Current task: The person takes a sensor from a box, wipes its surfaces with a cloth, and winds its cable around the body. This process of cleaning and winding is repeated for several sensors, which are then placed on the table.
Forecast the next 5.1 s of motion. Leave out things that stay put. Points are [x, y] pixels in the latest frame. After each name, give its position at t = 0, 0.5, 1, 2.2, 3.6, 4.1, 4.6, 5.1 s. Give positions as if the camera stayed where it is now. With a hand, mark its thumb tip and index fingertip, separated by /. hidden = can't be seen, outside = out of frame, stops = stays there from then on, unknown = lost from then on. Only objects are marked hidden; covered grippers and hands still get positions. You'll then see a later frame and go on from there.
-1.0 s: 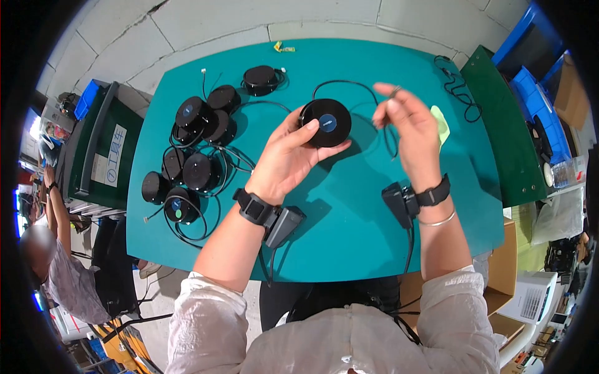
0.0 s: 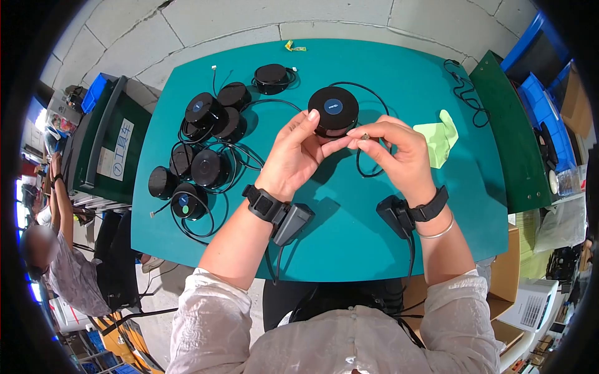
round black sensor with cable: [333, 111] [336, 115] [338, 117] [331, 111] [368, 158] [378, 165] [356, 132] [345, 129]
left hand: [312, 110]/[332, 108] [306, 103]/[337, 105] [306, 105]/[337, 106] [320, 119]/[315, 96] [345, 129]/[364, 125] [314, 109]/[377, 136] [349, 147]/[352, 109] [331, 125]/[332, 106]
right hand: [359, 144]/[354, 134] [359, 138]/[368, 139] [360, 132]/[377, 135] [383, 115]/[366, 109] [415, 142]/[378, 120] [418, 95]/[402, 78] [413, 97]/[397, 89] [432, 95]/[414, 90]

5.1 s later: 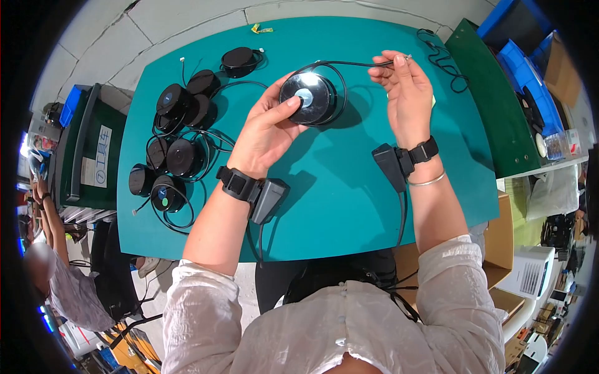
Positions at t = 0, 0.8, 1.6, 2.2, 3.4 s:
round black sensor with cable: [310, 98] [298, 92] [259, 83] [232, 89] [229, 98]
left hand: [296, 96]/[298, 78] [281, 86]/[289, 81] [253, 82]/[256, 73] [233, 86]/[222, 83] [197, 92]/[170, 77]
right hand: [400, 56]/[381, 54] [345, 97]/[341, 103] [319, 128]/[297, 113] [323, 116]/[304, 103] [441, 79]/[427, 62]

